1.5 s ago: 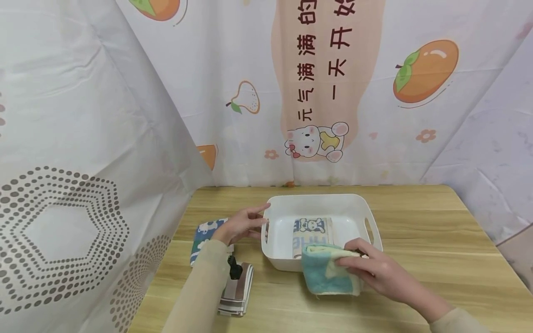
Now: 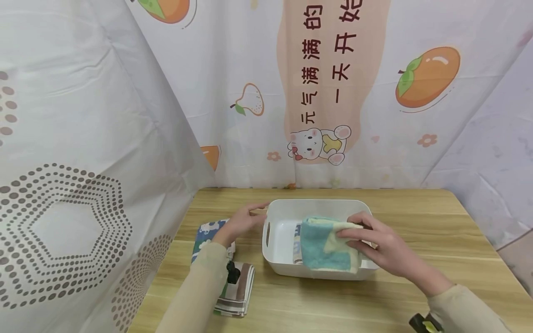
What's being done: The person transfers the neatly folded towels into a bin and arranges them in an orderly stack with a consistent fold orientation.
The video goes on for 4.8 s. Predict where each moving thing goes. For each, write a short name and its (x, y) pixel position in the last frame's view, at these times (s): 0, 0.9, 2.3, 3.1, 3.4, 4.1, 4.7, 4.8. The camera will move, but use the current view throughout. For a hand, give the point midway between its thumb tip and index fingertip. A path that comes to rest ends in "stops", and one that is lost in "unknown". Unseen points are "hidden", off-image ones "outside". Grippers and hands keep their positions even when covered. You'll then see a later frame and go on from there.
teal and cream folded towel: (329, 245) (329, 232) (326, 230) (322, 222) (323, 221) (320, 213) stops
left hand: (266, 210) (295, 210) (316, 223) (311, 214) (311, 211) stops
right hand: (345, 244) (345, 231) (342, 226) (341, 222) (340, 220) (334, 207) (330, 209) (329, 210)

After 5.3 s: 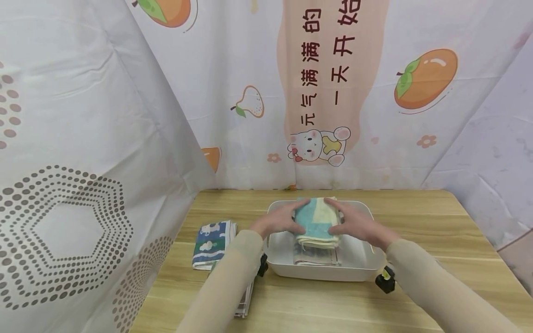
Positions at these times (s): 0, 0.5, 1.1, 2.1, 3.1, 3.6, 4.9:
teal and cream folded towel: (317, 221) (315, 226) (315, 231) (315, 237) stops
left hand: (308, 216) (306, 221) (306, 227) (306, 235) (304, 235) (304, 236) (297, 229)
right hand: (326, 216) (323, 219) (322, 225) (323, 235) (325, 238) (328, 240) (341, 229)

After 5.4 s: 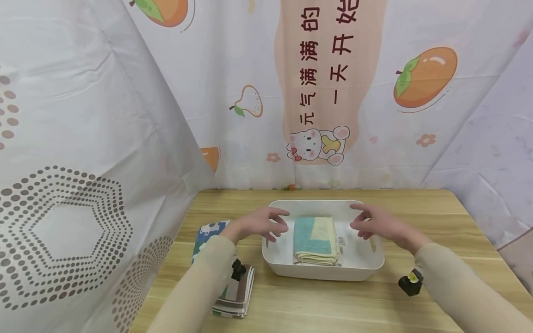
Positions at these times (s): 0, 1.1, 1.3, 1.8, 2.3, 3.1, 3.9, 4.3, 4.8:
left hand: (288, 224) (265, 233) (263, 234) (258, 235) (249, 240) (232, 254) (218, 264) (218, 269) (218, 275)
right hand: (350, 218) (373, 219) (374, 221) (370, 228) stops

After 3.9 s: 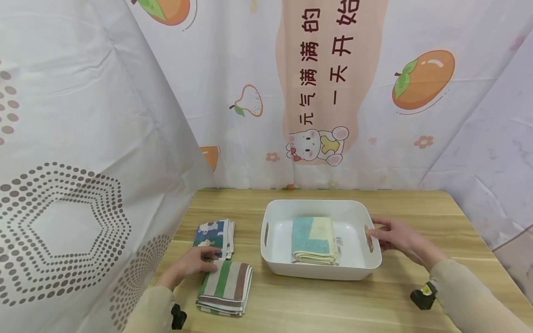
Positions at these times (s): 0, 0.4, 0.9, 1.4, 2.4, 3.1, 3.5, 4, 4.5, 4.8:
green and brown striped towel: (225, 287) (225, 287) (226, 288) (226, 288) (227, 288) (227, 288) (228, 288) (228, 284) (228, 276) (227, 270)
left hand: (216, 263) (216, 268) (217, 274) (218, 275) (217, 277) (218, 277) (217, 278) (217, 270) (218, 259) (217, 253)

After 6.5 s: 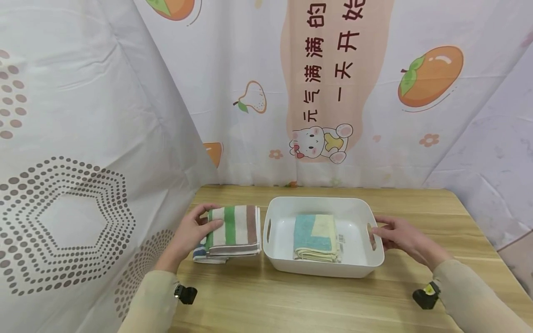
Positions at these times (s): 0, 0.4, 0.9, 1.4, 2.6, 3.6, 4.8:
green and brown striped towel: (233, 230) (239, 227) (247, 224) (254, 222) (271, 222) (284, 221) (300, 218)
left hand: (218, 216) (223, 213) (232, 209) (240, 208) (257, 207) (270, 205) (286, 201)
right hand: (372, 226) (372, 226) (372, 226) (371, 225) (373, 225) (364, 212) (333, 208)

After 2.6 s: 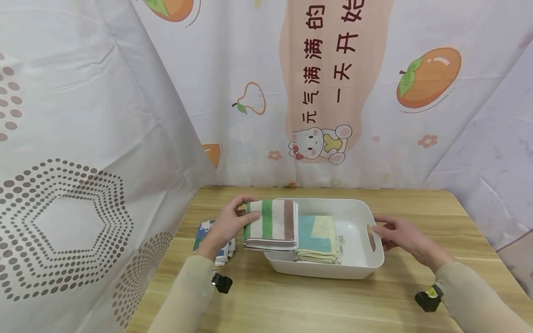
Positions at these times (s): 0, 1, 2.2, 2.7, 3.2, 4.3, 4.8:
green and brown striped towel: (271, 224) (284, 223) (300, 219) (302, 218) (305, 217) (309, 218) (309, 218)
left hand: (257, 208) (270, 206) (285, 203) (288, 203) (289, 202) (289, 199) (287, 197)
right hand: (372, 226) (363, 213) (333, 209) (327, 209) stops

